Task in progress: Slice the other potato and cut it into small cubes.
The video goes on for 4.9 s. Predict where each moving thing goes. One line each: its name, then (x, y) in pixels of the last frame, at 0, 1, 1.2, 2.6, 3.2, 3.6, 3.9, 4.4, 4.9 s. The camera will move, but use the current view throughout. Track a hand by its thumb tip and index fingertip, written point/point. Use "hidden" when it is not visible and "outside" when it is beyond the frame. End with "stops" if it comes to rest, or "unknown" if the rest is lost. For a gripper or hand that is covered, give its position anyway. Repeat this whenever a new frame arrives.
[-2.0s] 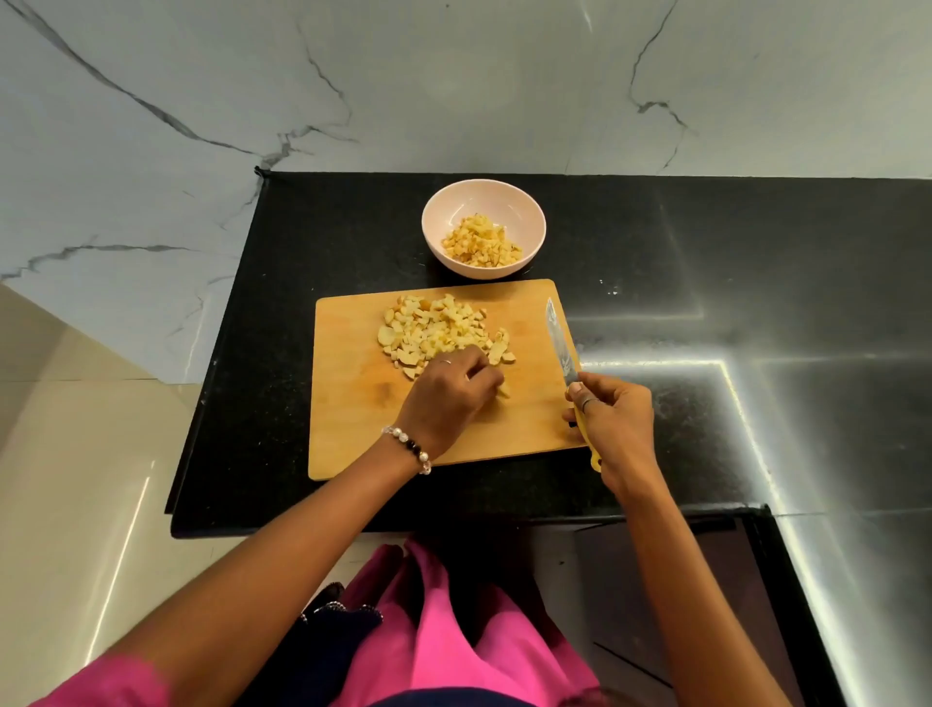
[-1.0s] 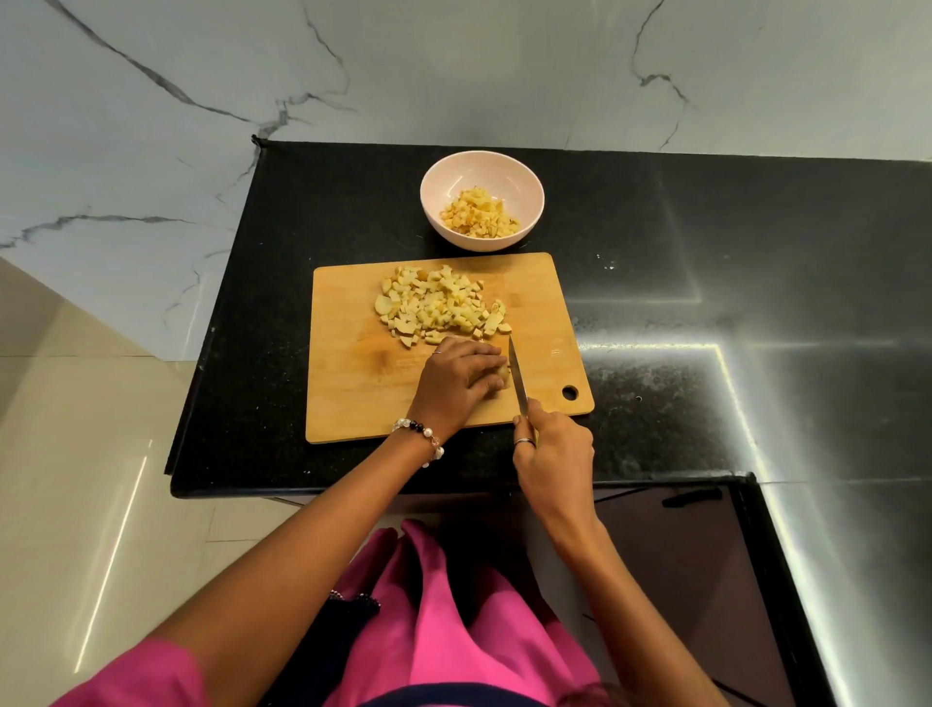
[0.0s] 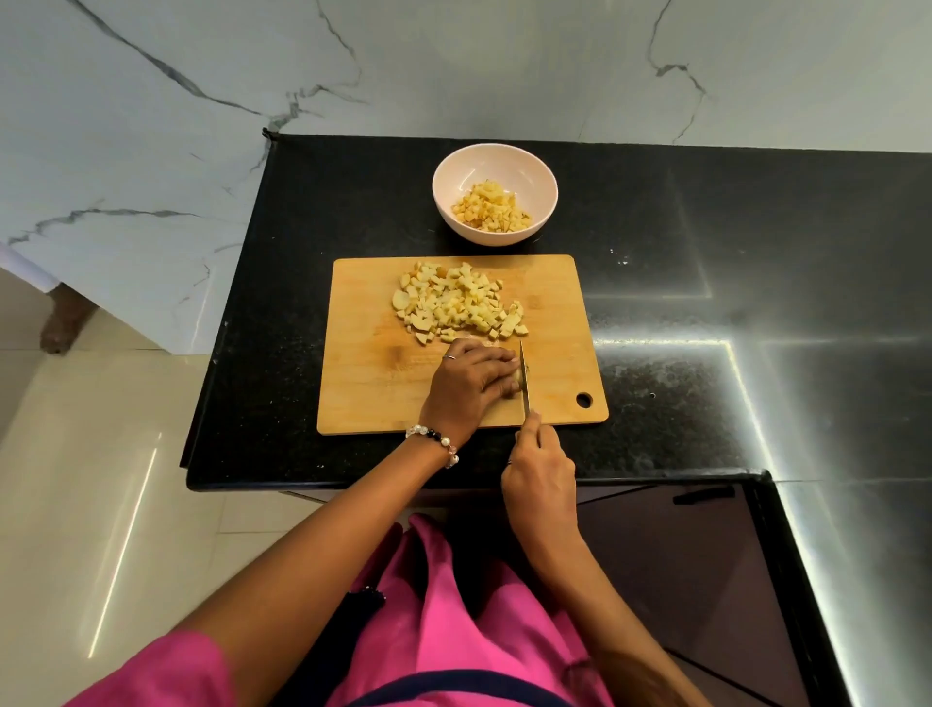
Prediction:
yellow-handled knife: (527, 411) (531, 410) (542, 406) (552, 411) (533, 404) (523, 392) (528, 415) (531, 408) (540, 414)
left hand: (512, 382)/(512, 362) (513, 382)/(509, 345) (513, 382)/(515, 338) (515, 388)/(506, 348) (515, 382)/(503, 330) (513, 379)/(502, 340) (515, 382)/(504, 343) (508, 381)/(508, 339) (496, 378)/(531, 355)
right hand: (517, 489)/(531, 440) (535, 422)/(537, 408) (542, 422)/(546, 409) (549, 420)/(552, 397) (532, 408)/(533, 402) (526, 435)/(530, 396) (531, 450)/(536, 427) (536, 428)/(538, 405) (542, 436)/(545, 434)

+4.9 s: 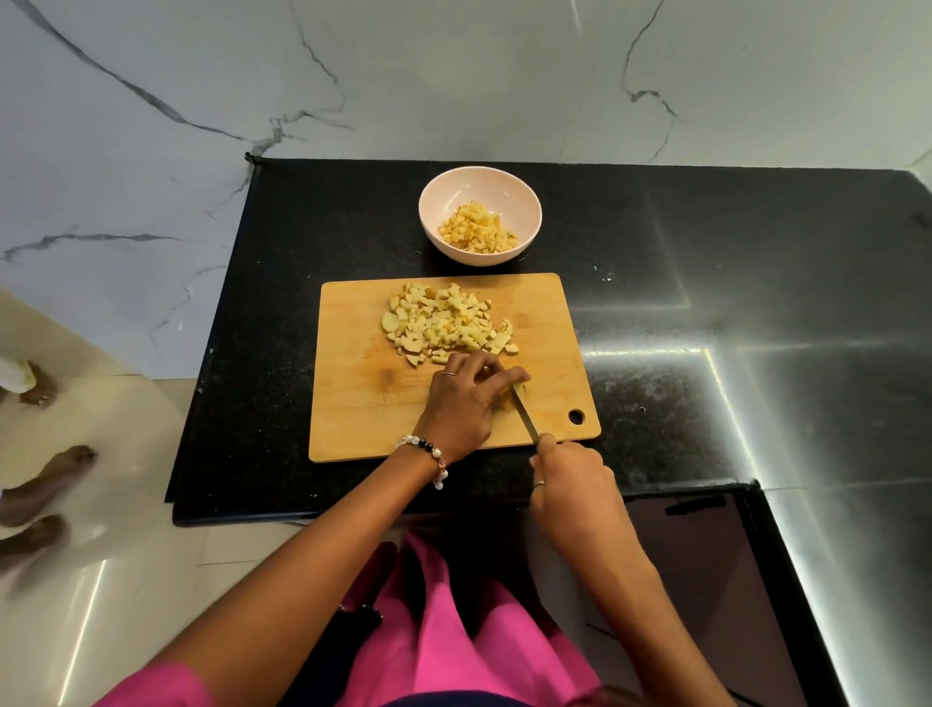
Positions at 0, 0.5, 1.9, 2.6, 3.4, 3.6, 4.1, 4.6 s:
yellow-handled knife: (534, 433) (555, 425) (514, 438) (511, 415) (507, 433) (516, 434) (512, 436) (557, 421)
left hand: (488, 397)/(522, 373) (504, 406)/(504, 338) (496, 390)/(468, 332) (494, 393)/(485, 375) (495, 394)/(484, 381) (495, 392)/(486, 374) (493, 389)/(489, 366) (495, 383)/(493, 359)
right hand: (537, 455)/(540, 453) (553, 434)/(547, 431) (514, 493)/(520, 458) (516, 433)/(519, 406) (507, 501)/(514, 459) (522, 450)/(518, 437) (515, 448)/(513, 439) (560, 429)/(554, 428)

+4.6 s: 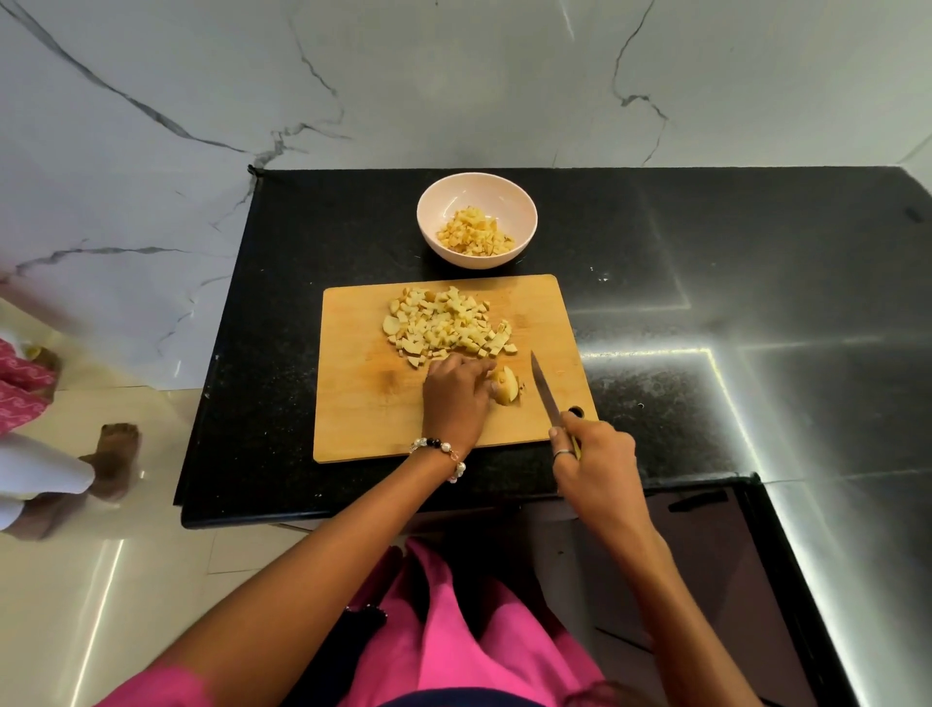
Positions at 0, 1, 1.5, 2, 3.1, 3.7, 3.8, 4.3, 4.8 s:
yellow-handled knife: (556, 417) (553, 419) (549, 416) (540, 417) (532, 430) (514, 408) (515, 414) (516, 412) (515, 439)
left hand: (495, 382)/(493, 359) (515, 403)/(509, 371) (524, 388)/(495, 361) (509, 403)/(505, 365) (509, 390)/(502, 365) (505, 389)/(499, 369) (506, 389)/(499, 370) (499, 393)/(491, 366) (499, 387)/(488, 368)
right hand: (559, 425)/(554, 424) (552, 428)/(553, 432) (542, 425)/(536, 433) (539, 431)/(541, 416) (537, 454)/(538, 446) (522, 443)/(526, 414) (518, 483)/(524, 442) (527, 441)/(527, 400) (521, 508)/(525, 469)

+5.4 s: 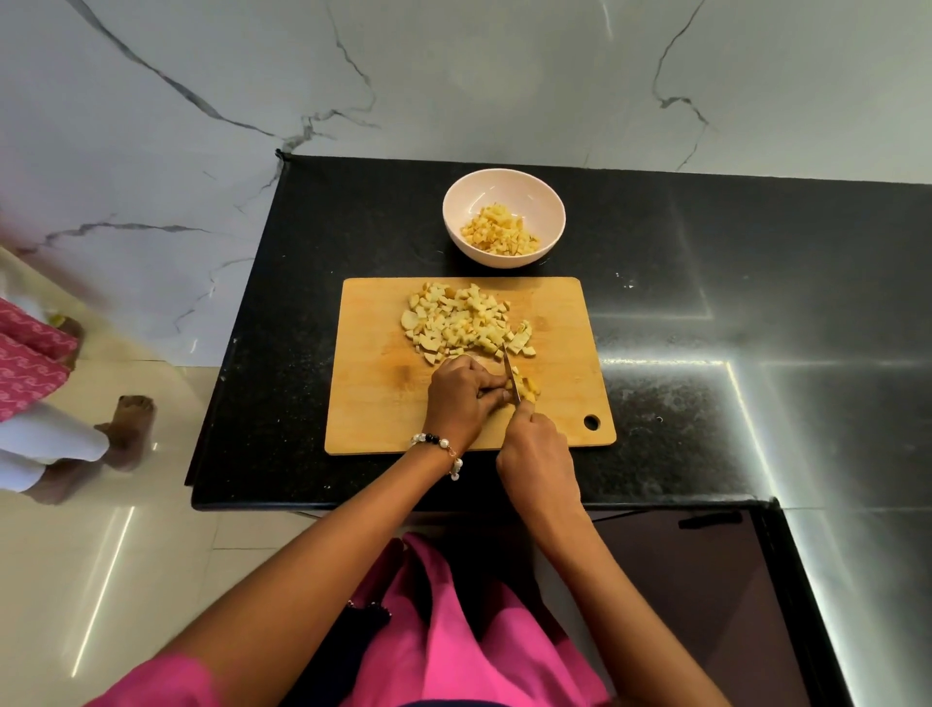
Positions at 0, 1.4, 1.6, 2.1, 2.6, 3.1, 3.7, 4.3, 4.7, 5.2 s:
yellow-handled knife: (517, 404) (514, 424) (517, 428) (527, 411) (535, 409) (547, 397) (567, 424) (554, 366) (557, 368) (578, 378)
small potato piece: (524, 389) (522, 393) (523, 391) (518, 392) (518, 392) (518, 392) (518, 392) (510, 359) stops
left hand: (511, 393)/(500, 374) (503, 395)/(496, 384) (500, 388)/(496, 382) (504, 386)/(500, 369) (479, 371)/(476, 357) (518, 402)/(530, 386) (449, 349)/(454, 336) (430, 345)/(442, 321) (433, 340)/(444, 318) (398, 354)/(339, 330)
right hand: (527, 426)/(532, 384) (516, 494)/(521, 452) (519, 499)/(525, 459) (527, 415)/(527, 402) (538, 420)/(534, 392) (549, 405)/(537, 377) (589, 427)/(574, 415) (575, 378)/(559, 365) (575, 378)/(559, 364) (585, 381)/(584, 384)

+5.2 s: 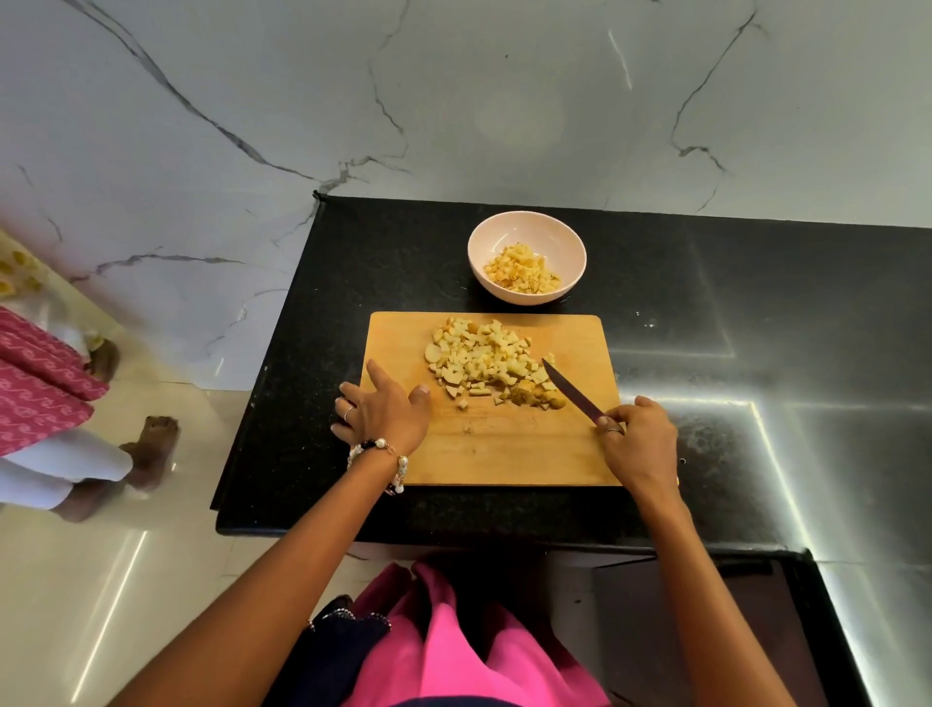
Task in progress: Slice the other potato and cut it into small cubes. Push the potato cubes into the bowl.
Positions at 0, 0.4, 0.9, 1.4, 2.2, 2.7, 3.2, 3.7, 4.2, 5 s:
yellow-handled knife: (599, 415) (585, 403) (556, 389) (600, 398) (595, 328) (599, 272) (594, 249) (582, 297) (582, 249) (562, 293)
wooden cutting board: (489, 395) (490, 397) (522, 416) (500, 414) (477, 338) (479, 338) (482, 337) (487, 340) (490, 335) (496, 331)
small potato piece: (534, 395) (537, 395) (545, 406) (554, 417) hidden hidden hidden hidden hidden hidden
pile of chopped potato: (484, 359) (485, 361) (507, 375) (492, 371) (474, 289) (477, 287) (473, 276) (476, 281) (470, 283) (482, 265)
left hand: (421, 387)/(366, 362) (408, 356)/(354, 369) (389, 358)/(383, 373) (351, 346)/(355, 367) (331, 282)/(345, 305) (341, 277)/(353, 298) (342, 281)/(355, 300) (349, 284)/(353, 301) (352, 277)/(365, 293) (366, 268)/(372, 285)
right hand: (606, 419)/(605, 421) (589, 398)/(585, 404) (555, 385)/(550, 388) (599, 398)/(591, 399) (619, 332)/(584, 318) (621, 270)/(589, 264) (610, 254)/(589, 235) (602, 299)/(565, 289) (594, 246)/(568, 239) (578, 295)/(544, 281)

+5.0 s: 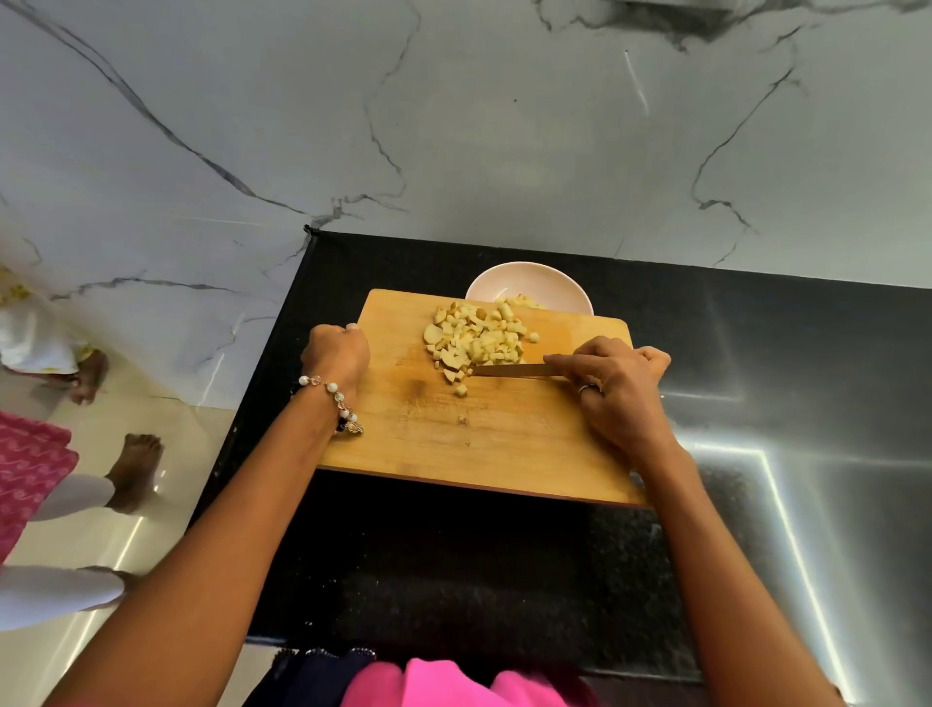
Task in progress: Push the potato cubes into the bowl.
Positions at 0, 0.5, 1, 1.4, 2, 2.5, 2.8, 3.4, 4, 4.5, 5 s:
yellow-handled knife: (565, 370) (595, 341) (597, 310) (542, 390) (590, 340) (582, 313) (545, 378) (587, 333) (553, 341) (563, 320) (579, 324)
wooden cutting board: (491, 395) (504, 400) (505, 401) (512, 395) (514, 399) (519, 400) (530, 397) (535, 406) (544, 408) (547, 417) (540, 417)
pile of chopped potato: (476, 337) (479, 337) (474, 341) (482, 336) (485, 330) (482, 331) (493, 329) (509, 309) (520, 300) stops
left hand: (349, 327)/(356, 344) (356, 330)/(362, 348) (357, 330)/(367, 347) (366, 330)/(366, 339) (372, 325)/(375, 337) (380, 320)/(383, 335) (389, 320)/(390, 331) (401, 322)/(404, 338) (407, 323)/(407, 338) (409, 327)/(419, 346) (400, 329)/(412, 348)
right hand: (583, 374)/(545, 356) (617, 342)/(582, 326) (613, 314)/(587, 294) (562, 401)/(523, 378) (608, 345)/(576, 329) (595, 318)/(571, 298) (558, 387)/(526, 364) (601, 337)/(573, 319) (566, 348)/(542, 327) (570, 318)/(549, 302) (593, 322)/(570, 303)

